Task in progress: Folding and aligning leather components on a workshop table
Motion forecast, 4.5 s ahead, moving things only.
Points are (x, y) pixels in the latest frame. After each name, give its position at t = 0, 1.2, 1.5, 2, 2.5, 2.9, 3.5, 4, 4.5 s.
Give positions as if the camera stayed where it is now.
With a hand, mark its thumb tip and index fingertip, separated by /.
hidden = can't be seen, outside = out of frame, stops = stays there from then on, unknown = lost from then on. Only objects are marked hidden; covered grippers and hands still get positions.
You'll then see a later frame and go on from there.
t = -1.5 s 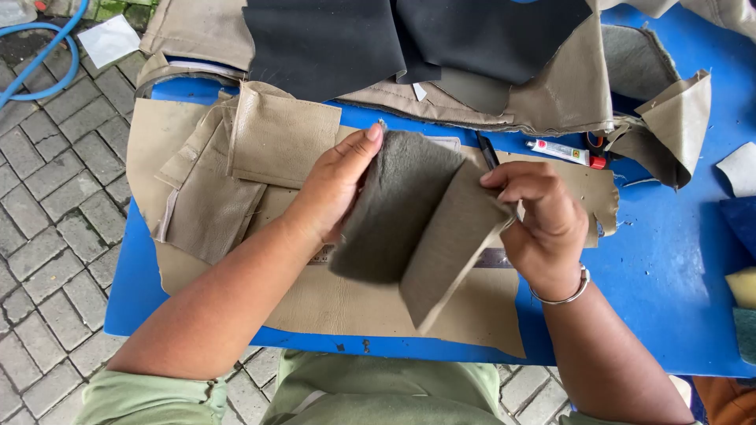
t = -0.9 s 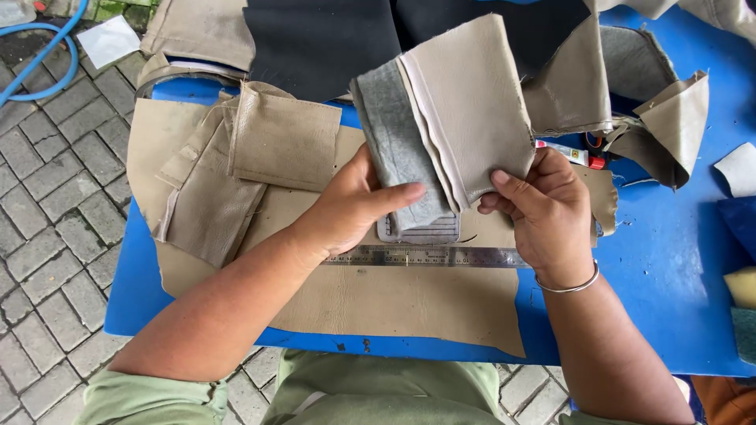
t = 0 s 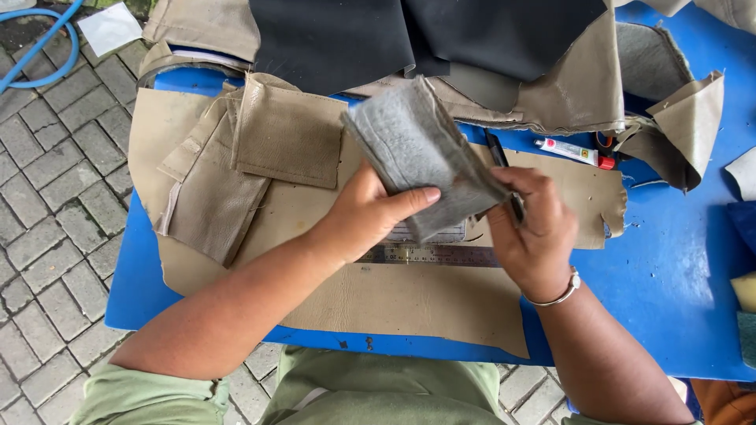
beige stitched leather piece with grey backing: (425, 159) (422, 246) (454, 197) (447, 191) (446, 164) (442, 198) (455, 233) (454, 235) (448, 245)
left hand: (437, 194)/(426, 160) (447, 218)/(419, 209) (384, 144)/(354, 163) (435, 191)/(417, 127) (409, 161)/(397, 139) (427, 180)/(428, 176) (444, 210)/(434, 221) (446, 214)/(435, 217) (437, 205)/(434, 217)
right hand: (497, 194)/(503, 175) (461, 211)/(462, 208) (529, 167)/(526, 165) (491, 167)/(487, 163) (507, 161)/(510, 159) (460, 208)/(486, 150) (468, 191)/(469, 194) (449, 206)/(459, 175) (471, 183)/(463, 187)

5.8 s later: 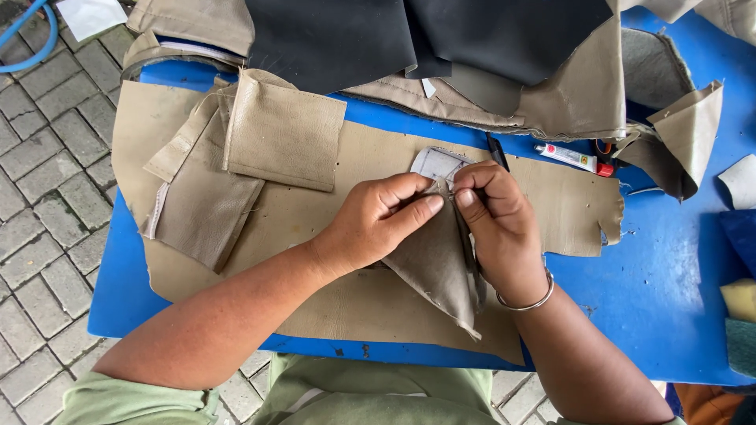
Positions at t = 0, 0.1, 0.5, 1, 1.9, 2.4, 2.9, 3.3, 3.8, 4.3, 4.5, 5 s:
beige stitched leather piece with grey backing: (439, 257) (437, 256) (433, 255) (475, 267) (455, 185) (443, 173) (437, 170) (441, 166) (444, 176) (448, 193) (447, 195) (467, 170)
left hand: (432, 203)/(434, 211) (441, 208)/(436, 200) (433, 199)/(436, 196) (450, 214)/(443, 178) (437, 196)/(437, 193) (426, 183)/(428, 189) (430, 183)/(435, 191) (429, 189)/(431, 178) (442, 212)/(430, 184) (437, 200)/(418, 170) (446, 206)/(442, 176) (443, 184)/(449, 186)
right hand: (458, 187)/(457, 192) (458, 190)/(454, 188) (446, 195)/(454, 185) (460, 199)/(457, 185) (444, 197)/(436, 209) (433, 199)/(432, 205) (444, 198)/(445, 205) (455, 192)/(459, 190) (452, 197)/(464, 185) (465, 185)/(475, 165) (462, 188)/(477, 175) (445, 203)/(476, 176)

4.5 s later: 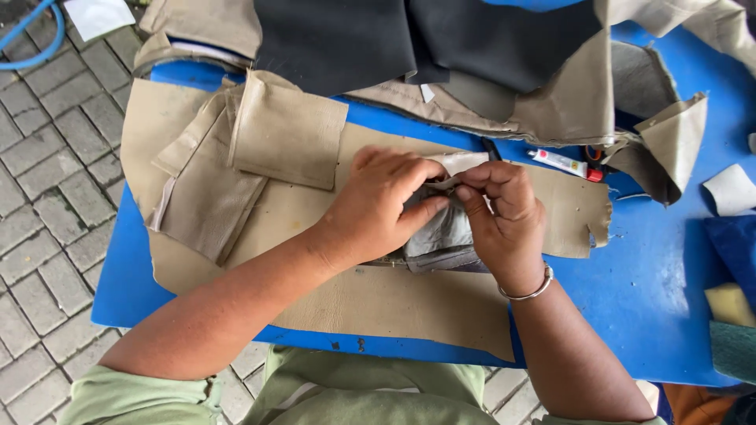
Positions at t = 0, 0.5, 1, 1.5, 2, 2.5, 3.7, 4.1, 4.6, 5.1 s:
beige stitched leather piece with grey backing: (446, 191) (467, 167) (447, 209) (445, 224) (453, 216) (441, 171) (442, 142) (436, 151) (435, 145) (433, 145)
left hand: (445, 203)/(442, 173) (442, 180)/(448, 182) (433, 181)/(440, 190) (449, 201)/(447, 187) (449, 199)/(450, 191) (458, 218)/(457, 209) (443, 185)/(437, 176) (448, 189)/(448, 182) (439, 181)/(441, 179) (453, 197)/(445, 182)
right hand: (460, 185)/(476, 173) (444, 199)/(475, 173) (469, 186)/(474, 184) (464, 188)/(468, 180) (473, 188)/(475, 195) (468, 215)/(473, 188) (457, 191)/(468, 177) (452, 193)/(458, 188) (469, 180)/(461, 179) (453, 194)/(458, 182)

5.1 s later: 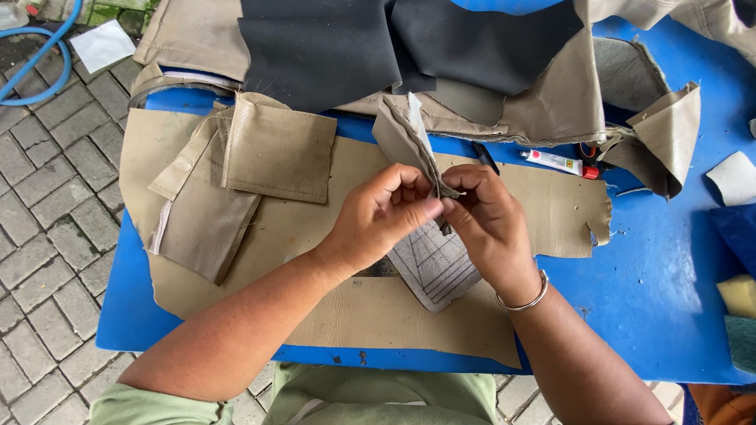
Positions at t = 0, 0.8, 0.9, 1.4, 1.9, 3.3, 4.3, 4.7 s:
right hand: (439, 202)/(443, 190) (459, 187)/(467, 180) (456, 185)/(451, 185) (464, 185)/(464, 193) (453, 189)/(453, 191) (456, 195)/(468, 184) (456, 199)/(477, 168) (455, 203)/(488, 161)

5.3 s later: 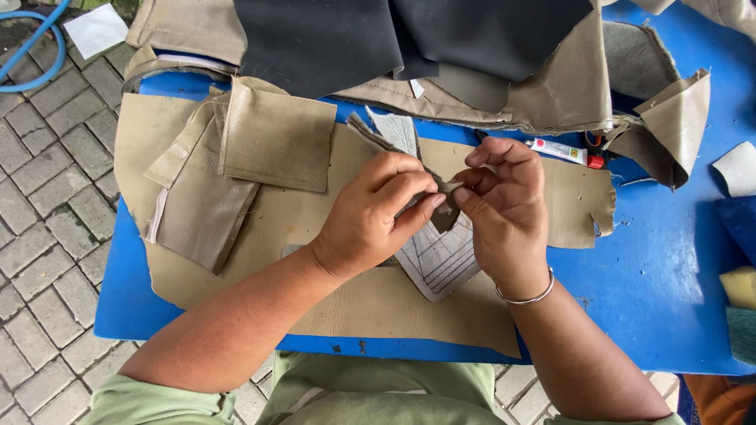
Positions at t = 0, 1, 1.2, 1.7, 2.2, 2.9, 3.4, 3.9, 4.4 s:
left hand: (437, 194)/(435, 188) (426, 191)/(424, 185) (434, 190)/(428, 186) (452, 215)/(452, 200) (444, 211)/(445, 206) (436, 187)/(432, 182) (432, 187)/(429, 184) (427, 198)/(425, 196) (438, 192)/(437, 183)
right hand: (455, 190)/(491, 145) (450, 191)/(481, 145) (454, 190)/(486, 146) (460, 187)/(491, 145) (458, 187)/(489, 145) (455, 190)/(486, 147) (449, 197)/(476, 152) (447, 192)/(480, 149) (452, 190)/(487, 146)

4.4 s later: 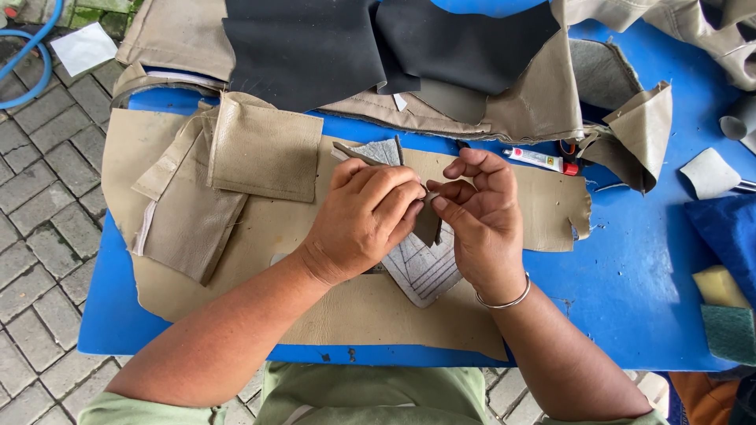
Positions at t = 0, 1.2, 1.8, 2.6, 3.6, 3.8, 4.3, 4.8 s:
beige stitched leather piece with grey backing: (399, 177) (426, 165) (444, 155) (441, 163) (437, 164) stops
right hand: (435, 198)/(466, 155) (426, 219)/(456, 184) (424, 199)/(438, 178) (437, 188)/(446, 163) (443, 194)/(450, 166) (440, 195)/(444, 169) (453, 197)/(474, 159) (443, 202)/(462, 169)

